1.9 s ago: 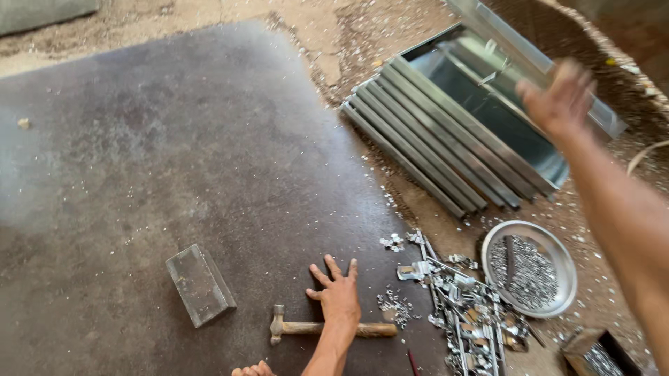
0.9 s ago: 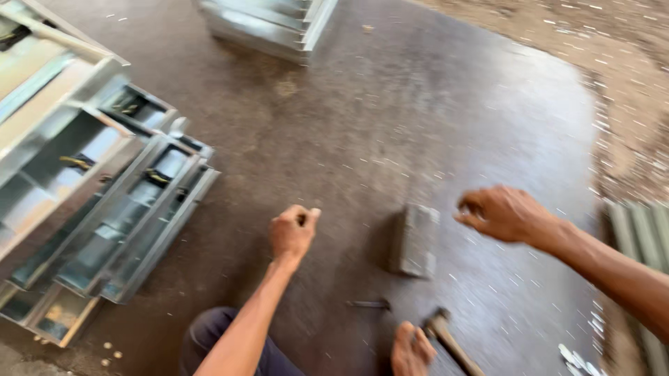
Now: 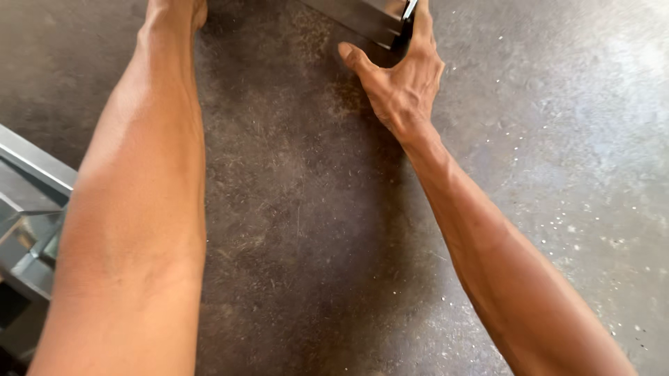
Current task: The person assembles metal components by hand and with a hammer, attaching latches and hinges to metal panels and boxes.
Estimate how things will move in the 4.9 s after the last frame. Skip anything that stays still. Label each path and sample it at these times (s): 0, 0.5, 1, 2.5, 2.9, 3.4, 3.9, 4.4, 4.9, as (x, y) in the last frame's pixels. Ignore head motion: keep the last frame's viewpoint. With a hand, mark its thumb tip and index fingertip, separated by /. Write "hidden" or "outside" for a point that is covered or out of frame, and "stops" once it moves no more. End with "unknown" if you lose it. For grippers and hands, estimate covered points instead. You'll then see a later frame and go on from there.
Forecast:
stack of sheet-metal panels: (361, 16) outside hidden hidden hidden hidden hidden hidden hidden
left hand: (253, 10)/outside (217, 24)/outside outside outside outside (520, 230)/(504, 182) unknown
right hand: (348, 49)/outside (374, 70)/(394, 11) outside outside outside outside/(554, 367) unknown

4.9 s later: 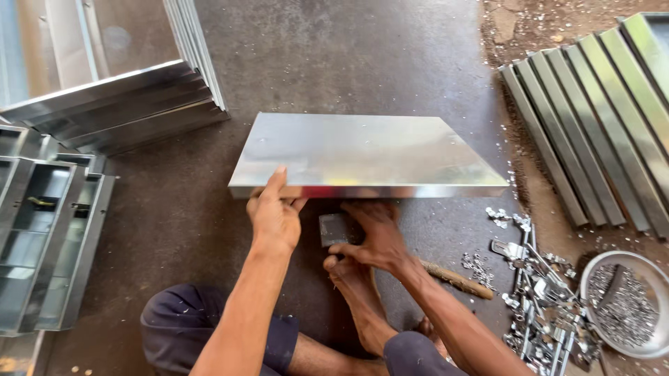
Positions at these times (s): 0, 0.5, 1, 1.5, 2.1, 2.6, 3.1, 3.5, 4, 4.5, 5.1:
shiny sheet-metal door panel: (361, 155) (355, 178) (365, 176) stops
wooden-handled hammer: (444, 275) (444, 275) (444, 275) (444, 275) (444, 275) (444, 275) (444, 275) (444, 275) (445, 272) (497, 307) (482, 334)
small metal guide bracket: hidden hidden hidden hidden hidden hidden (444, 283) (450, 292) (429, 276) hidden hidden
left hand: (283, 175)/(279, 177) (292, 235)/(288, 223) (358, 277)/(356, 273) (478, 258)/(476, 262) (482, 300)/(476, 299) (475, 293)/(471, 287) (475, 290)/(471, 281) (486, 298)/(490, 279) (450, 277)/(452, 269) (452, 276)/(450, 277) (457, 273)/(453, 268)
right hand: (344, 251)/(357, 209) (448, 232)/(445, 235) (507, 269)/(509, 265) (517, 251)/(509, 237) (516, 355)/(523, 353) (603, 361)/(621, 349) (611, 368)/(614, 360) (613, 351)/(618, 350) (473, 286)/(482, 271) (507, 337)/(512, 322) (486, 368)/(499, 346)

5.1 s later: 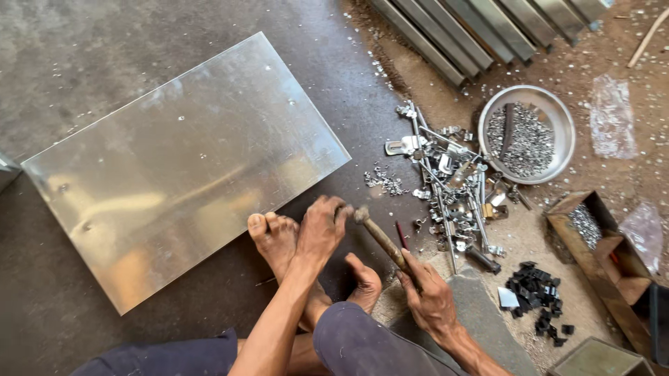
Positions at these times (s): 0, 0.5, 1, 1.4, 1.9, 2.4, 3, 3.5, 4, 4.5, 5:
shiny sheet-metal door panel: (188, 169) (188, 169) (188, 169) (188, 169) (188, 169) (188, 169) (223, 157) stops
wooden-handled hammer: (389, 249) (392, 278) stops
latch bolt rod with hasp: hidden hidden (435, 191) (415, 177) (369, 169) (286, 215) (317, 163) (282, 167) (276, 168) (276, 257) (274, 207)
small metal guide bracket: hidden (331, 233) (322, 234) (207, 217) (218, 212) (218, 212) (218, 212) (221, 205) (232, 211) (283, 270) (272, 221)
small metal guide bracket: hidden (338, 216) (326, 211) (213, 184) (221, 184) (221, 184) (221, 184) (221, 184) (221, 184) (236, 186) (282, 189)
left hand: (344, 209)/(339, 205) (327, 200)/(344, 200) (317, 207)/(323, 201) (217, 204)/(207, 187) (378, 239)/(385, 233) (287, 246)/(274, 222) (122, 230)/(89, 244) (212, 215)/(193, 197) (208, 208)/(207, 197) (212, 186)/(219, 177) (235, 203)/(230, 182)
right hand: (400, 276)/(405, 251) (417, 237)/(424, 226) (424, 173)/(431, 168) (423, 157)/(422, 148) (374, 134)/(334, 160) (289, 205)/(278, 193) (312, 185)/(303, 183) (289, 199)/(289, 199) (292, 197)/(285, 197) (303, 236)/(299, 246) (308, 211)/(297, 221)

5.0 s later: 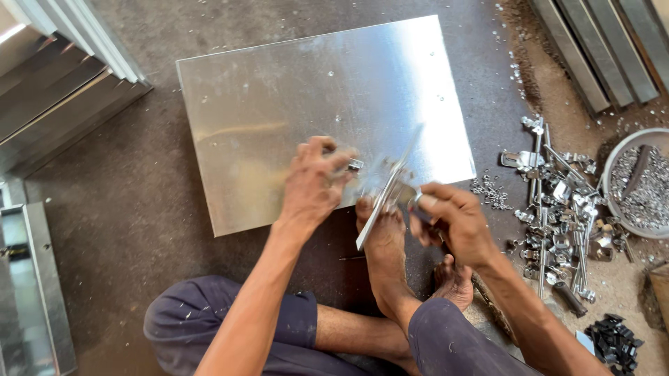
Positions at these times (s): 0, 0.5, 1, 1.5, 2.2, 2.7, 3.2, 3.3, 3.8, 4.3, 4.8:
latch bolt rod with hasp: (390, 186) (361, 168) (338, 179) (339, 177) (344, 182) (345, 178) (341, 181) (338, 181) stops
small metal guide bracket: (374, 198) (345, 175) (341, 194) (345, 192) (347, 196) (351, 192) (350, 192) (348, 193) hidden hidden hidden
small metal guide bracket: (395, 169) (376, 154) (336, 161) (335, 160) (333, 136) stops
small metal latch staple: (355, 165) (373, 196) (368, 181) (367, 175) (374, 179) (372, 174) stops
red marking pen: (495, 255) (495, 255) (495, 255) (495, 255) (498, 254) (500, 253) (375, 188) (355, 194) (344, 191) (343, 197) (325, 202)
left hand: (351, 172)/(353, 149) (367, 203)/(373, 186) (326, 215)/(322, 196) (333, 202)/(330, 188) (336, 139)/(318, 130) (349, 198)/(329, 123) (345, 198)/(327, 125) (344, 198)/(325, 125) (344, 195)/(329, 134) (347, 197)/(331, 139) (346, 193)/(332, 141)
right hand: (427, 200)/(410, 206) (388, 197)/(371, 185) (368, 179)/(359, 166) (378, 177)/(351, 164) (383, 189)/(361, 168) (507, 256)/(515, 239) (386, 194)/(386, 182) (367, 195)/(366, 182) (359, 194)/(359, 180) (354, 200)/(355, 186) (346, 208)/(341, 192)

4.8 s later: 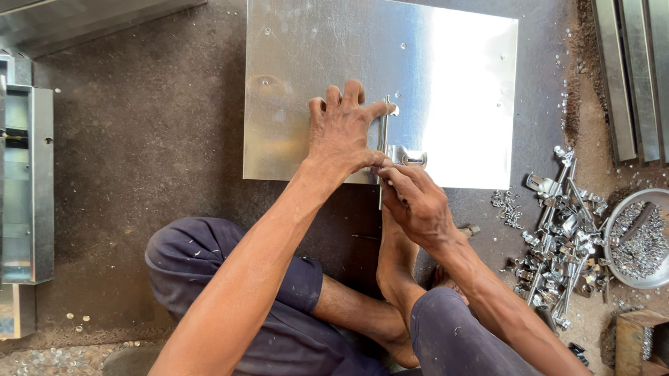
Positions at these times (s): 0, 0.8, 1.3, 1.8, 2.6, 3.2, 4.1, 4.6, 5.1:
latch bolt rod with hasp: (385, 153) (384, 156) (385, 155) (382, 159) (387, 158) (384, 151) (384, 150) (395, 153) (349, 199)
small metal guide bracket: (391, 110) (387, 111) (390, 110) (386, 115) (390, 112) (385, 105) (385, 105) (393, 137) (361, 203)
red marking pen: (385, 173) (404, 106) (406, 85) (385, 94) (437, 166) (434, 167) (434, 153) (452, 184) (489, 198)
left hand: (391, 170)/(394, 112) (388, 176)/(391, 109) (390, 177)/(390, 111) (389, 178)/(387, 108) (390, 173)/(394, 109) (406, 168)/(407, 146) (405, 169)/(409, 150) (381, 170)/(398, 131) (350, 192)/(344, 186)
right hand: (390, 185)/(393, 169) (406, 107)/(409, 99) (413, 86)/(411, 84) (387, 95)/(386, 94) (447, 160)/(431, 163) (437, 168)/(439, 158) (430, 164)/(434, 154) (440, 187)/(449, 177) (486, 200)/(494, 194)

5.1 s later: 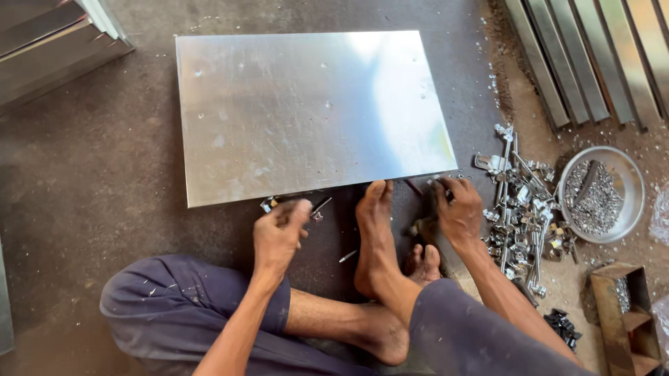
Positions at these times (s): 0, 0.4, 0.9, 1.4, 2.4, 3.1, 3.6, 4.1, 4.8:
shiny sheet-metal door panel: (314, 115) (329, 104) (321, 101) (324, 117) stops
wooden-handled hammer: (434, 245) (434, 245) (434, 245) (434, 245) (425, 221) (420, 216) (447, 220) (444, 211) (471, 202)
steel punch with round head: (348, 256) (348, 256) (348, 256) (348, 256) (327, 175) (323, 168) (346, 174) (352, 150) (370, 154)
left hand: (302, 207)/(299, 203) (251, 155)/(275, 170) (266, 195)/(282, 197) (308, 234)/(310, 256) (324, 180)/(329, 169) (332, 173)/(333, 161) (349, 178)/(347, 171) (361, 162)/(362, 152) (374, 163)/(377, 152)
right hand: (436, 188)/(443, 181) (462, 143)/(456, 149) (438, 165)/(434, 170) (435, 201)/(438, 194) (451, 272)/(451, 235) (437, 259)/(438, 225) (457, 262)/(452, 236) (453, 261)/(450, 235) (459, 250)/(463, 222)

